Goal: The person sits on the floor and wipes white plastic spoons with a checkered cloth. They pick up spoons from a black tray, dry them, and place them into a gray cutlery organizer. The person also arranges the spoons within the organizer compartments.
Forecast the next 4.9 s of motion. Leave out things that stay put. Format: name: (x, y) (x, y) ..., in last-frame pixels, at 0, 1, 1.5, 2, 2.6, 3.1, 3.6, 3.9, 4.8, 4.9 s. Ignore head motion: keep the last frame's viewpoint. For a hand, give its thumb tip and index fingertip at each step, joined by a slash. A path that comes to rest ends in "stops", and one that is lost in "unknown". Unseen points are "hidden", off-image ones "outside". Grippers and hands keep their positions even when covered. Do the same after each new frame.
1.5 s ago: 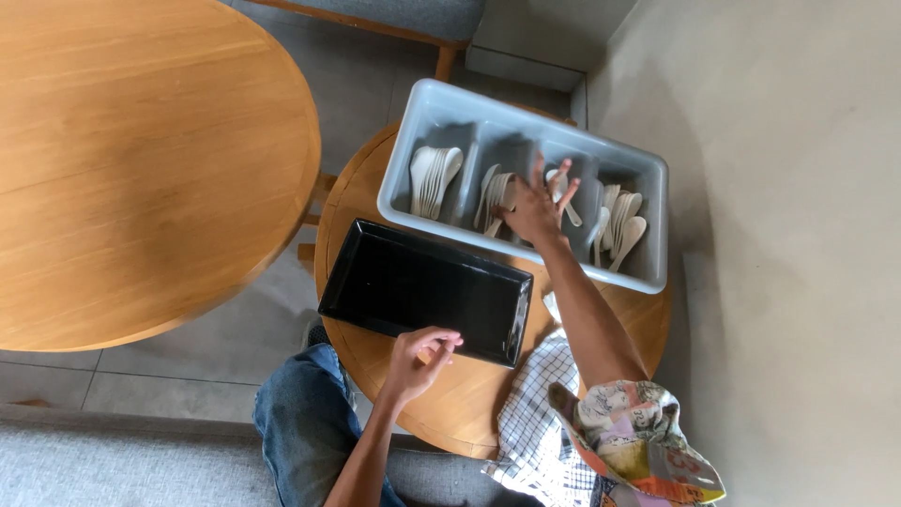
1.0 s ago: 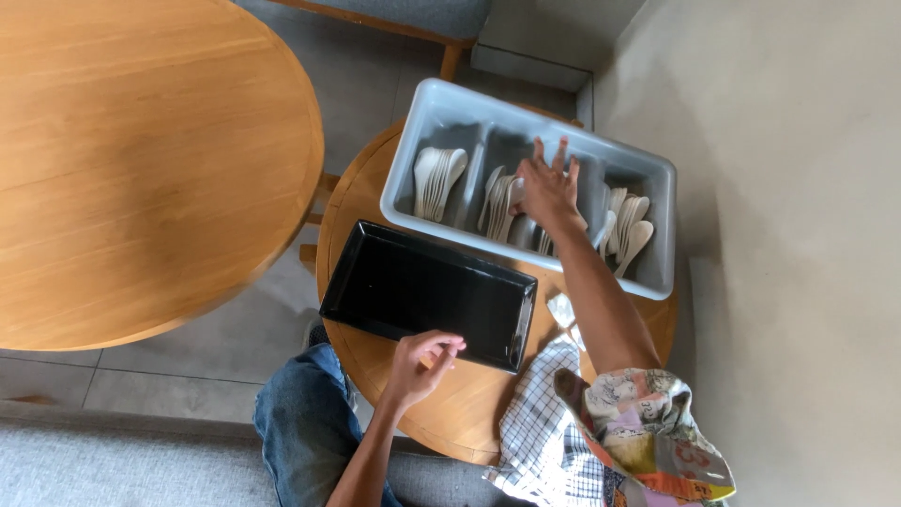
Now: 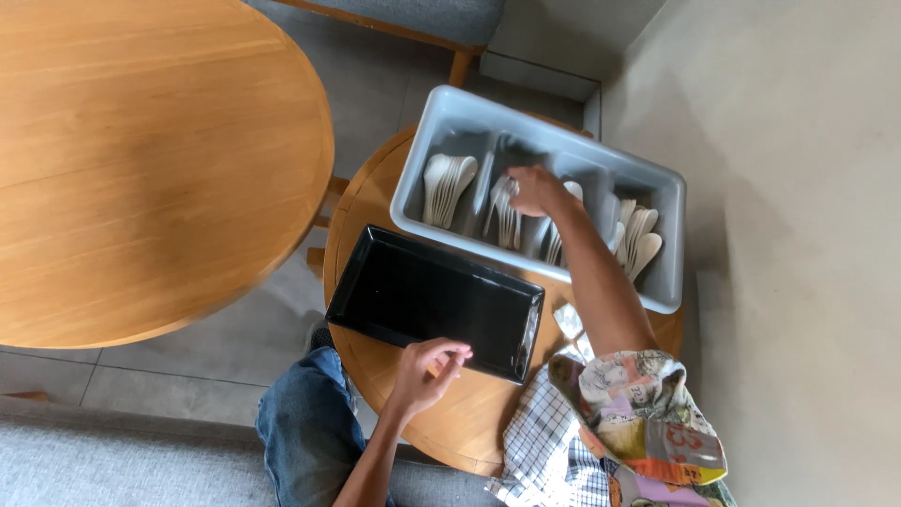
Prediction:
right hand: (508, 203)/(507, 176) (493, 219)/(506, 186) (496, 214)/(506, 180) (502, 243)/(493, 181) (533, 200)/(533, 200) (504, 236)/(532, 221) (490, 230)/(520, 219) (479, 215)/(517, 216) stops

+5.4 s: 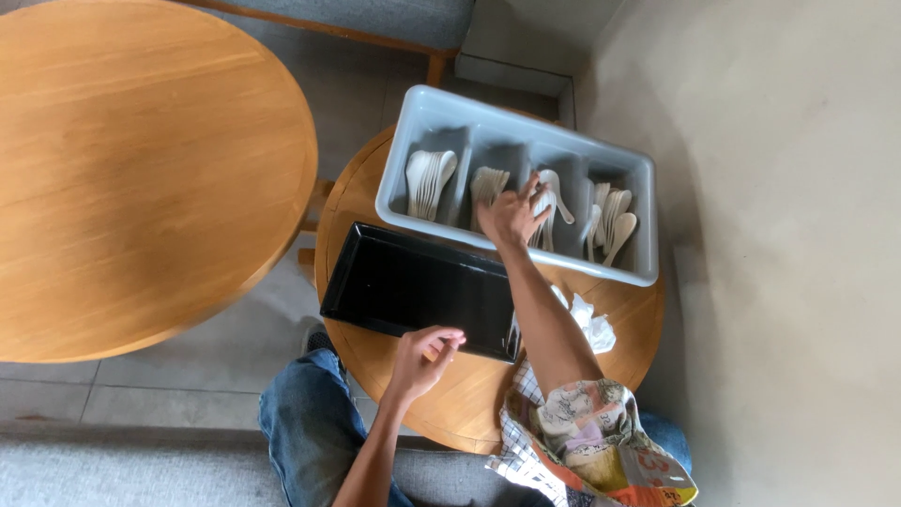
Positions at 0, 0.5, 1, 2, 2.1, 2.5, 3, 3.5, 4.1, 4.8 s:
left hand: (456, 343)/(463, 337) (426, 181)/(419, 175) (419, 177)/(410, 164) (423, 182)/(418, 164) (426, 189)/(423, 163) (427, 205)/(420, 185) (433, 189)/(423, 192) (428, 186)/(416, 188) (433, 189)/(422, 190) (436, 190)/(423, 188)
right hand: (499, 188)/(524, 169) (463, 176)/(467, 167) (440, 170)/(447, 152) (445, 170)/(453, 149) (449, 171)/(453, 149) (449, 170)/(455, 153) (452, 170)/(454, 153) (454, 169)/(455, 154) (457, 167)/(456, 149) (449, 169)/(453, 153)

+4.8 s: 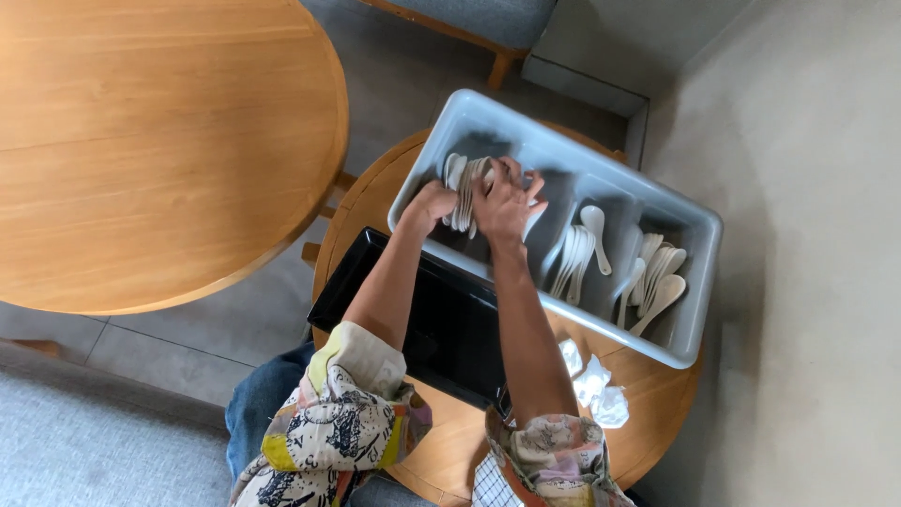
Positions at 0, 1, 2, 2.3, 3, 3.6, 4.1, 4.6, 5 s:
left hand: (465, 200)/(453, 193) (453, 199)/(453, 202) (464, 207)/(458, 200) (460, 203)/(453, 197) (462, 197)/(453, 186) (465, 204)/(458, 196) (467, 204)/(464, 199) (483, 218)/(461, 203) (486, 206)/(462, 201)
right hand: (483, 181)/(491, 164) (480, 184)/(493, 149) (473, 175)/(487, 156) (473, 173)/(487, 154) (482, 168)/(489, 151) (465, 171)/(490, 153) (469, 154)/(495, 151) (484, 184)/(484, 137) (484, 188)/(478, 156)

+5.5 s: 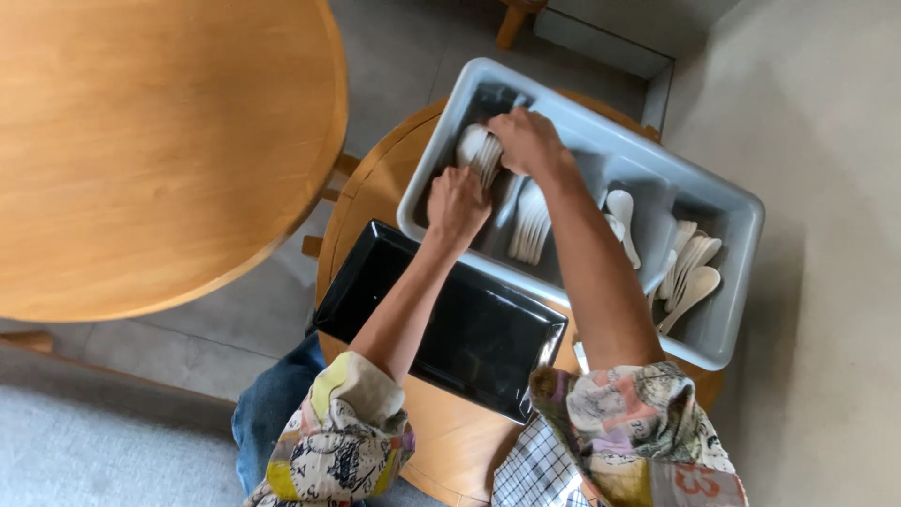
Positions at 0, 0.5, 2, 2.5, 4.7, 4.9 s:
left hand: (479, 193)/(468, 198) (461, 200)/(459, 196) (481, 194)/(457, 188) (479, 219)/(457, 233) (517, 380)/(516, 388) (387, 247)/(384, 236)
right hand: (513, 150)/(493, 135) (484, 161)/(493, 140) (573, 186)/(559, 178) (664, 431)/(649, 415) outside outside

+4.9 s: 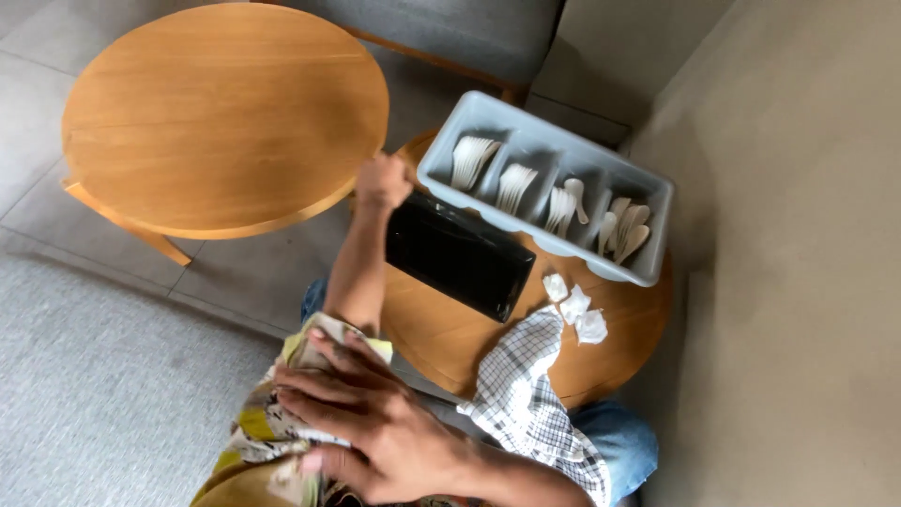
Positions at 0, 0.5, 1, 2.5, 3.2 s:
single white plastic spoon: (577, 199) (577, 199) (577, 199) (588, 195) (456, 308)
left hand: (411, 180)/(410, 178) (425, 157)/(422, 154) (411, 149)/(427, 154) (354, 267)/(342, 269) (454, 319)/(475, 315)
right hand: (309, 467)/(284, 395) (315, 465)/(296, 442) (444, 381)/(446, 366) (597, 211)/(600, 213) (456, 361)/(456, 344)

